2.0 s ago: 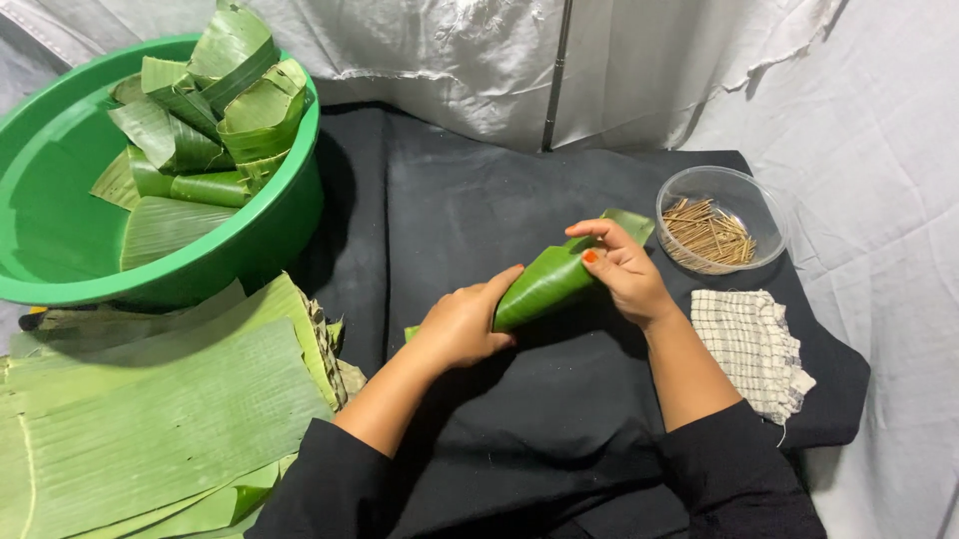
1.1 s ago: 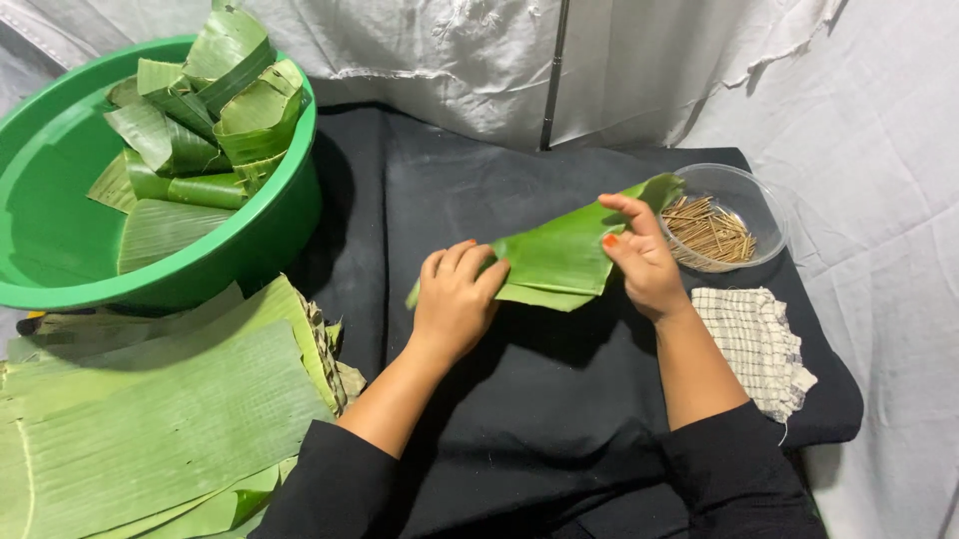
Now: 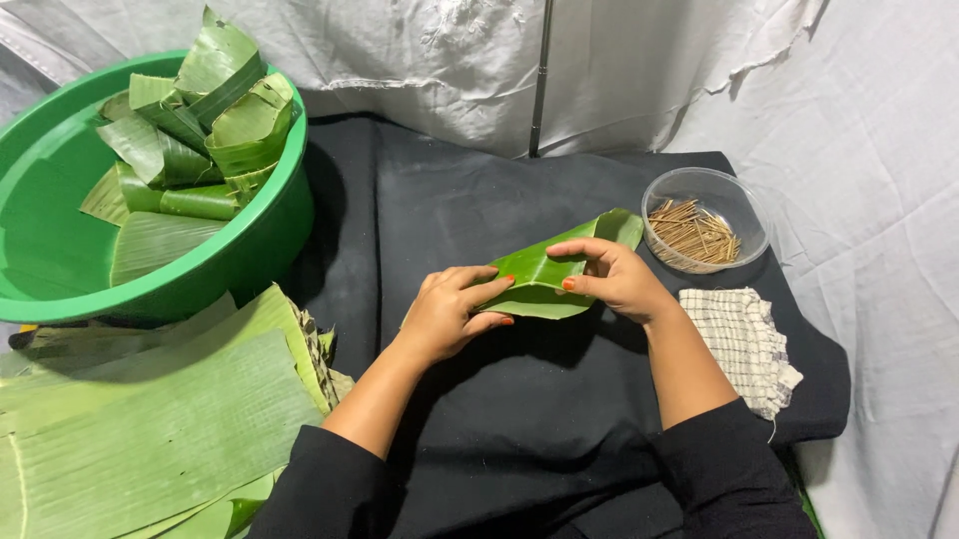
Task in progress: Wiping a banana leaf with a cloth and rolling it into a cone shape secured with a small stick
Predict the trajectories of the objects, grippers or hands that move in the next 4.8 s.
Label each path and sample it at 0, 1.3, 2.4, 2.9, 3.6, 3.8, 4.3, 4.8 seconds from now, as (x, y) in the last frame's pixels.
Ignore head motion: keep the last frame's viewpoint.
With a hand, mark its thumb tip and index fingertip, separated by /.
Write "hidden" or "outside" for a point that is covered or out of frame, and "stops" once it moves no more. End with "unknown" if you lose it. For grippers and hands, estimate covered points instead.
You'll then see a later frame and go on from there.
rolled green banana leaf: (539, 275) (531, 276) (547, 285) (547, 295) (540, 289) (547, 300) (513, 233) (415, 208)
left hand: (506, 320)/(513, 277) (500, 313)/(514, 302) (524, 331)/(527, 256) (498, 350)/(511, 283) (505, 355)/(506, 299) (516, 389)/(522, 338) (522, 332)/(513, 292) (490, 283)/(466, 232)
right hand: (562, 285)/(552, 250) (576, 324)/(544, 262) (568, 275)/(587, 253) (565, 314)/(555, 238) (577, 264)/(581, 208) (585, 273)/(578, 224) (601, 259)/(623, 184) (505, 324)/(484, 315)

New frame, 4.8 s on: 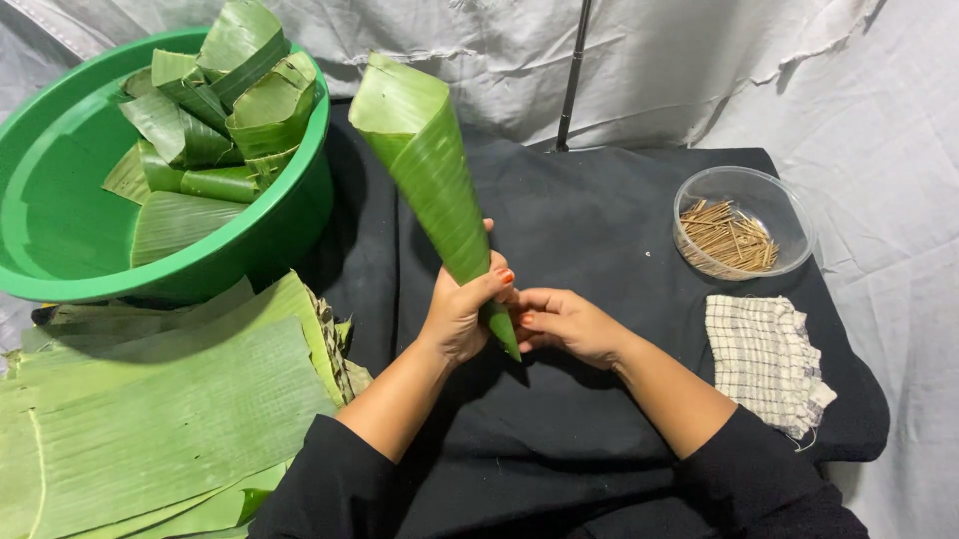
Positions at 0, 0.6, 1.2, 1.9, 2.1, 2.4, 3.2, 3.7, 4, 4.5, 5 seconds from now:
rolled green banana leaf: (437, 195) (441, 205) (438, 204) (406, 210) (412, 205) (439, 181) (489, 173) (502, 152) (494, 146) (616, 124) (654, 129)
left hand: (512, 275)/(489, 221) (519, 299)/(506, 239) (528, 303)/(513, 260) (514, 289)/(488, 246) (513, 289)/(491, 245) (527, 297)/(506, 251) (527, 290)/(477, 225) (535, 293)/(512, 236) (523, 289)/(495, 238) (624, 266)/(594, 222) (667, 254)/(635, 213)
right hand: (525, 317)/(504, 306) (527, 318)/(527, 321) (529, 311)/(524, 311) (523, 317)/(529, 291) (515, 329)/(515, 316) (525, 310)/(525, 320) (541, 288)/(532, 312) (539, 290)/(534, 303) (551, 278)/(539, 307) (761, 209)/(752, 193) (748, 206)/(738, 208)

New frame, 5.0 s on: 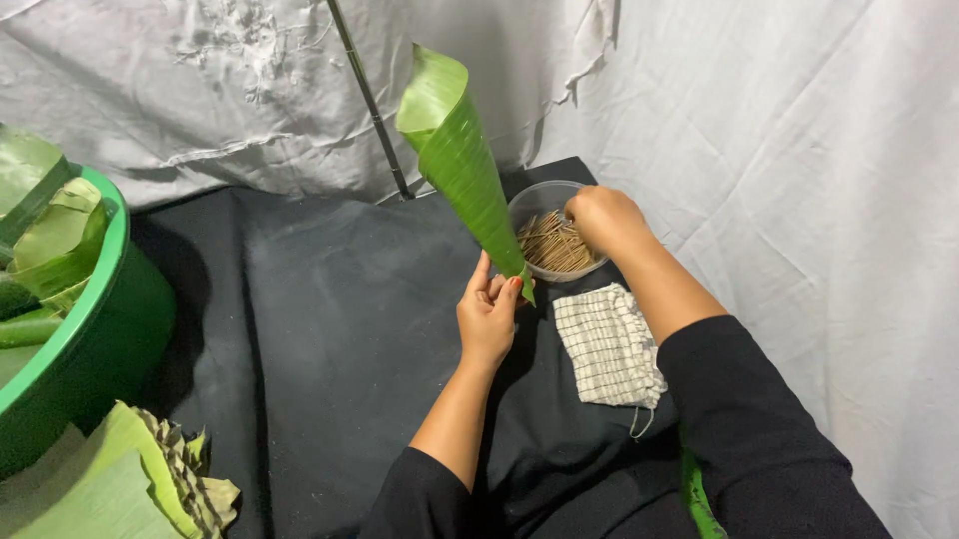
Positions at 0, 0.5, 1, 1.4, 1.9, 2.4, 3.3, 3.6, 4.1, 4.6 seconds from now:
rolled green banana leaf: (469, 172) (453, 182) (447, 178) (455, 188) (445, 186) (446, 186) (470, 183) (471, 180) (470, 180) (486, 175)
small thin wooden stick: hidden hidden (553, 234) (513, 270) (505, 269) (504, 270) (512, 270) (510, 272) (507, 273) (519, 275)
left hand: (514, 281)/(479, 250) (506, 275)/(474, 250) (502, 273)/(468, 247) (496, 275)/(467, 249) (492, 273)/(462, 249) (492, 274)/(460, 248) (507, 284)/(481, 246) stops
right hand: (581, 217)/(576, 220) (577, 215)/(574, 220) (551, 242)/(545, 226) (532, 263)/(518, 266) (527, 263)/(512, 268) (525, 264)/(510, 269) (521, 266)/(518, 270) (522, 268)/(518, 273) (521, 268)/(514, 273) (522, 272)/(526, 271)

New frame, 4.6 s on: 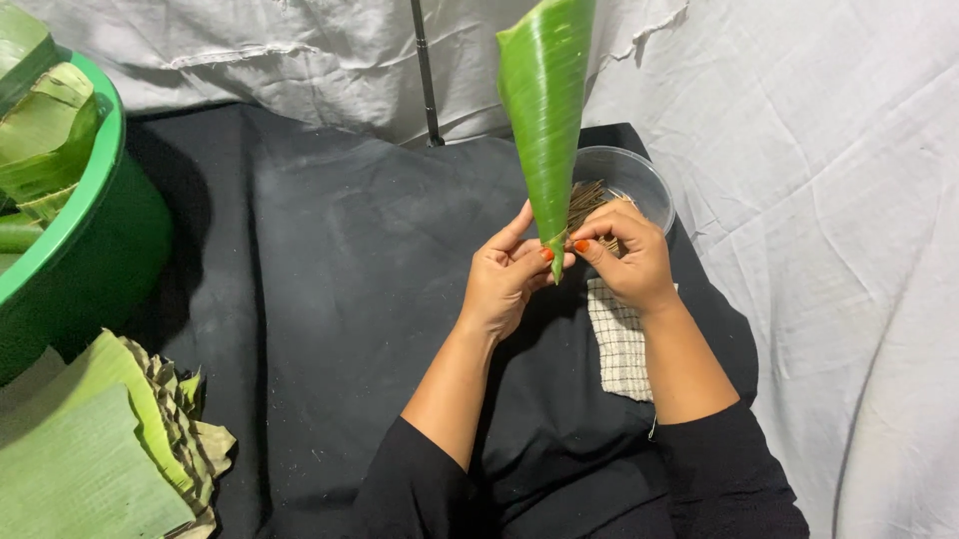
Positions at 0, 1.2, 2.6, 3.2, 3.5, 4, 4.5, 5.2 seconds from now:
rolled green banana leaf: (545, 127) (561, 125) (632, 152) (567, 178) (379, 191) outside (59, 146) (142, 152)
left hand: (549, 254)/(531, 203) (551, 258)/(535, 207) (579, 302)/(594, 253) (438, 265)/(470, 272) (242, 280)/(300, 287) outside outside/(83, 211) (48, 173)/(98, 162)
right hand: (571, 242)/(575, 241) (566, 243)/(571, 258) (691, 196)/(654, 150) (676, 138)/(559, 91) (493, 153)/(345, 106) (175, 64)/outside (164, 48)/(83, 34) (204, 124)/(251, 118)

